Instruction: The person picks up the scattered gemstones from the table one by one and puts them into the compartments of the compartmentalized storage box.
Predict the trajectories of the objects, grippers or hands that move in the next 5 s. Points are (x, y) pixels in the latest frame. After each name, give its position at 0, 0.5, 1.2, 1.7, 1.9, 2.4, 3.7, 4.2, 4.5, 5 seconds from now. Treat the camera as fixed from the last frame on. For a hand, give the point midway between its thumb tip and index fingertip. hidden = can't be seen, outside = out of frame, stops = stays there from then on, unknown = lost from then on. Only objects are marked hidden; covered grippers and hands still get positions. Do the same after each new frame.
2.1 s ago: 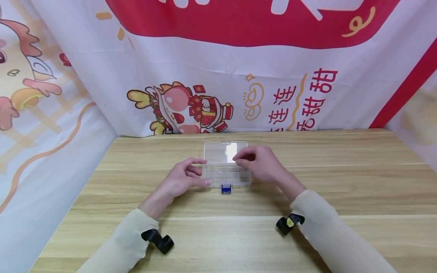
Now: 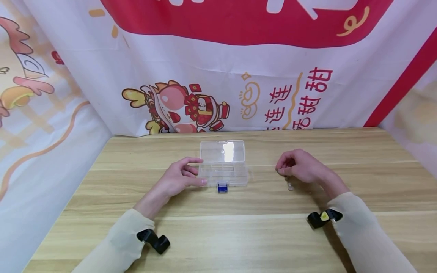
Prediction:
small pale gemstone: (278, 171) (275, 158) (261, 155) (253, 156) (252, 156) (240, 157) (208, 166) stops
right hand: (274, 171) (271, 157) (259, 156) (252, 157) (250, 156) (239, 158) (206, 167) stops

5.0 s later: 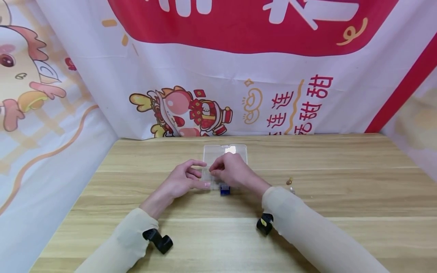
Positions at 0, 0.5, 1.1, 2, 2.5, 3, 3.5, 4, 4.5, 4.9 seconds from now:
right hand: (207, 172) (207, 172) (207, 173) (219, 164) (265, 163) (284, 173) (287, 180) (288, 179) (287, 177) (281, 172)

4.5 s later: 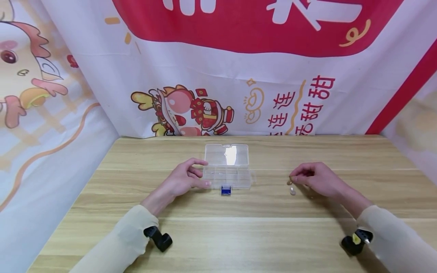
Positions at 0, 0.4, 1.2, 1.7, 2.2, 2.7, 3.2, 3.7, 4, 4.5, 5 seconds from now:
tiny clear gemstone: (291, 178) (286, 173) (257, 169) (248, 170) (243, 173) (242, 175) (242, 177) (241, 178) stops
right hand: (287, 177) (282, 172) (253, 168) (246, 170) (241, 175) (240, 176) (240, 176) (240, 179) stops

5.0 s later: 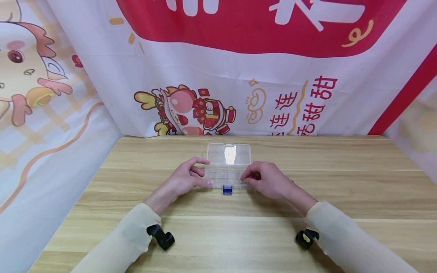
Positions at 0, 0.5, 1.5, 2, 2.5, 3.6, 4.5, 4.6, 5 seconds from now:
amber gemstone: hidden hidden hidden hidden (289, 182) (285, 171) (276, 169) (275, 170) (271, 170)
right hand: (240, 181) (240, 180) (265, 169) (278, 174) (282, 183) (280, 171) (271, 169) (270, 169) (268, 171)

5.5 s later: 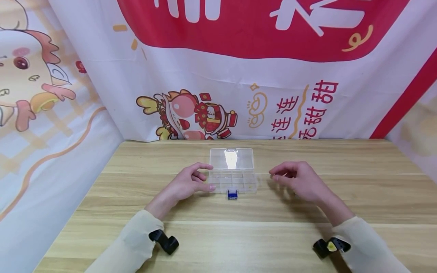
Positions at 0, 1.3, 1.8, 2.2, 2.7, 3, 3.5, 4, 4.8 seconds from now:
amber gemstone: (271, 175) (254, 179) (243, 181) (243, 175) (246, 177) (243, 181) (239, 183) stops
right hand: (268, 175) (251, 179) (241, 180) (242, 174) (244, 178) (241, 182) (236, 184) stops

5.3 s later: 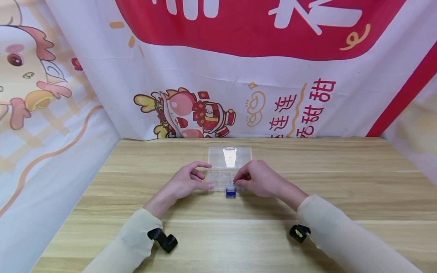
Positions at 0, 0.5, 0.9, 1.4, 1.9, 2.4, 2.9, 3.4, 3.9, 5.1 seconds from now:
whitish translucent gemstone: (295, 194) (295, 194) (295, 194) (295, 194) (295, 194) (295, 194) (295, 194) (295, 194) (291, 191) (275, 180)
right hand: (232, 183) (232, 183) (242, 181) (268, 176) (283, 175) (289, 181) (289, 190) (288, 194) (285, 190) (272, 180)

